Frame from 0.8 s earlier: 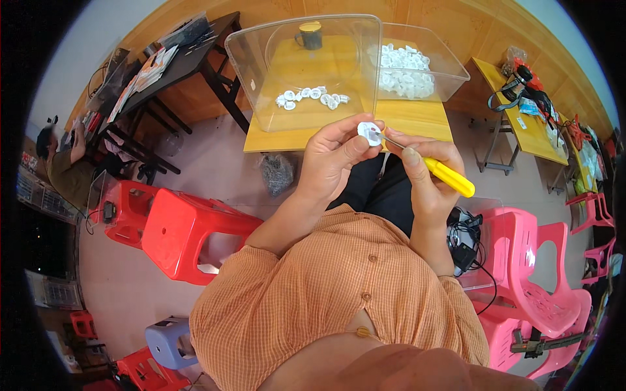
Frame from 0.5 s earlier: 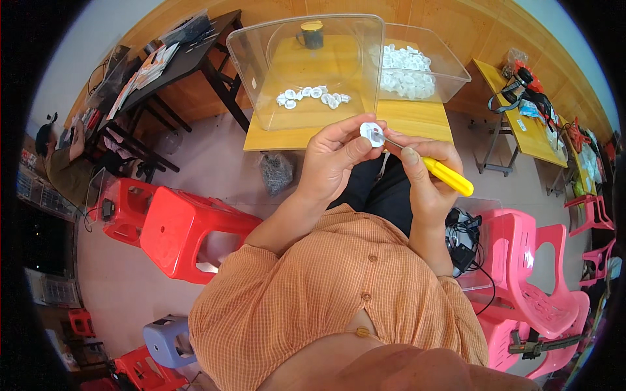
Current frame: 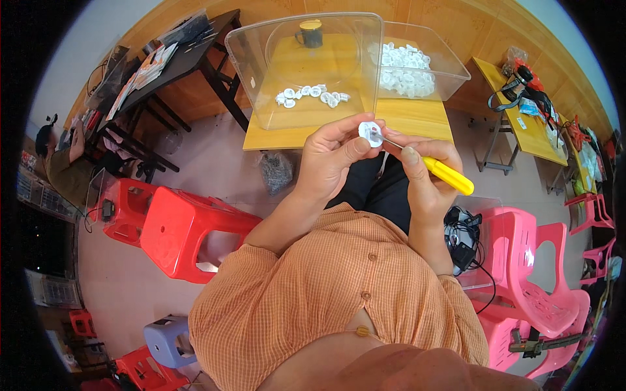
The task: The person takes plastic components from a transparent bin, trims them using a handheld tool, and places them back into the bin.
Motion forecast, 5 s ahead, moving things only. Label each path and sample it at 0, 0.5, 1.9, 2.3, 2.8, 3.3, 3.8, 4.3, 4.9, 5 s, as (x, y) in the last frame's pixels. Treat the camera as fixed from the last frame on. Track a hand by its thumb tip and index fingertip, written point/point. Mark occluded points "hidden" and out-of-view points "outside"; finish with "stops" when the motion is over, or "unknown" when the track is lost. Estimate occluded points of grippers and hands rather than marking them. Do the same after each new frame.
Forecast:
yellow-handled trimming tool: (436, 167) (438, 166) (444, 159) (544, 201) (541, 190) (536, 191) (525, 162) (542, 188) (543, 198) (547, 200)
left hand: (363, 141)/(368, 116) (363, 140)/(368, 113) (368, 141)/(373, 118) (433, 85)/(426, 71) (477, 268)/(517, 246) (500, 317)/(542, 305) (482, 333)/(526, 318) (496, 355)/(535, 340) outside/(540, 379) outside/(543, 377)
right hand: (405, 153)/(410, 150) (409, 153)/(414, 148) (422, 146)/(425, 143) (549, 191)/(545, 185) (545, 175)/(542, 169) (538, 175)/(536, 168) (532, 164)/(529, 161) (544, 173)/(544, 168) (546, 180)/(543, 175) (548, 182)/(545, 176)

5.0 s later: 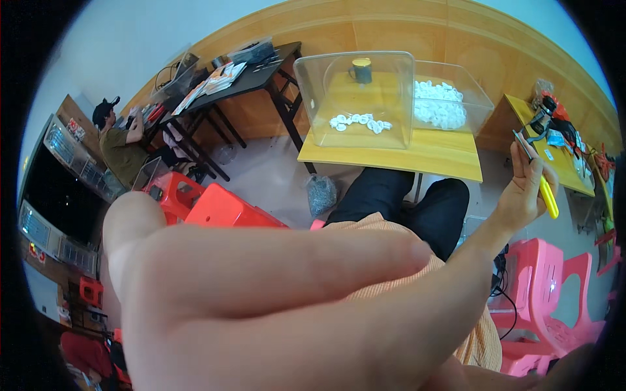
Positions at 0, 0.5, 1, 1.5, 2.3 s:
left hand: (518, 322)/(558, 306) (535, 335)/(568, 320) (544, 355)/(574, 340) (518, 362)/(553, 349) (368, 131)/(366, 119)

